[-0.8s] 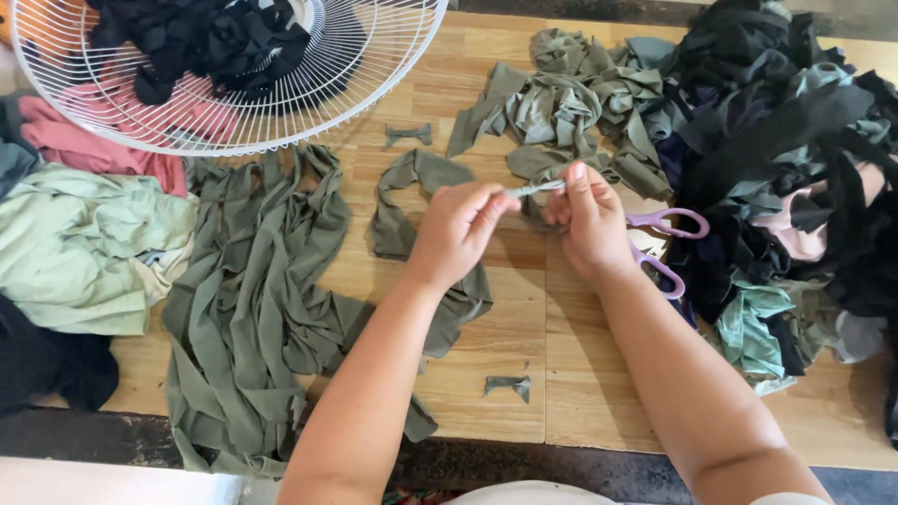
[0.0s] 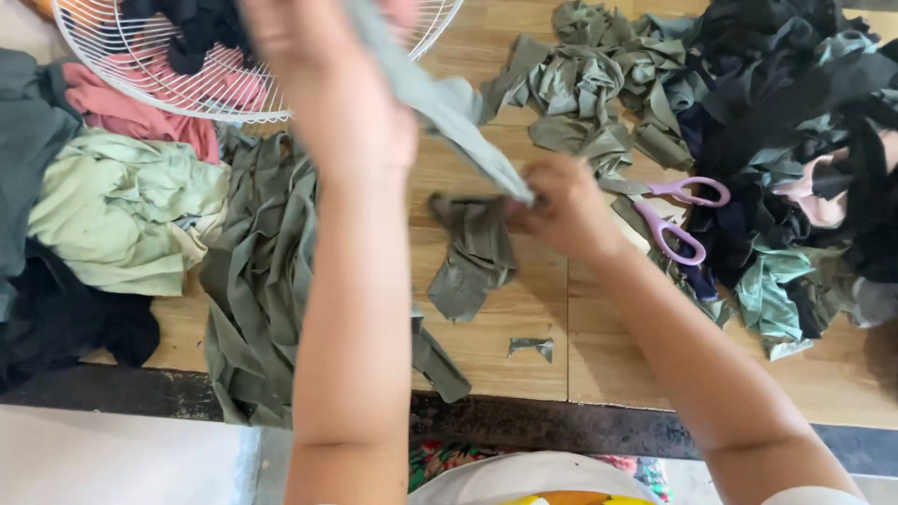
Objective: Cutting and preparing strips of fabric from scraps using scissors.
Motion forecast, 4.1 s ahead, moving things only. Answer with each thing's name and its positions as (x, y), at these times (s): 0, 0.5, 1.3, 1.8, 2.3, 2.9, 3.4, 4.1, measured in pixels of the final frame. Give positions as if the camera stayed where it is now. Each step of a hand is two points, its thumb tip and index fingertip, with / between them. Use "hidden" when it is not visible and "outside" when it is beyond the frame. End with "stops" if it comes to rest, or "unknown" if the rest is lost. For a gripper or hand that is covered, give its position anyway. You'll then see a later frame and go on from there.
long olive green fabric strip: (449, 119) outside (517, 158) (509, 226) (548, 249) (506, 182) (514, 190) (551, 145)
left hand: outside (384, 33)/outside (493, 142)/(531, 167) (441, 124)/(475, 106) (494, 150)/(531, 164) (529, 168)/(566, 140) (376, 123)/(392, 124) (509, 163)/(486, 108)
right hand: (516, 216)/(522, 188) (441, 305)/(413, 295) (501, 266)/(495, 256) (584, 185)/(580, 189) (669, 161)/(667, 160) (522, 232)/(523, 198) (631, 191)/(630, 204) (539, 186)/(526, 164)

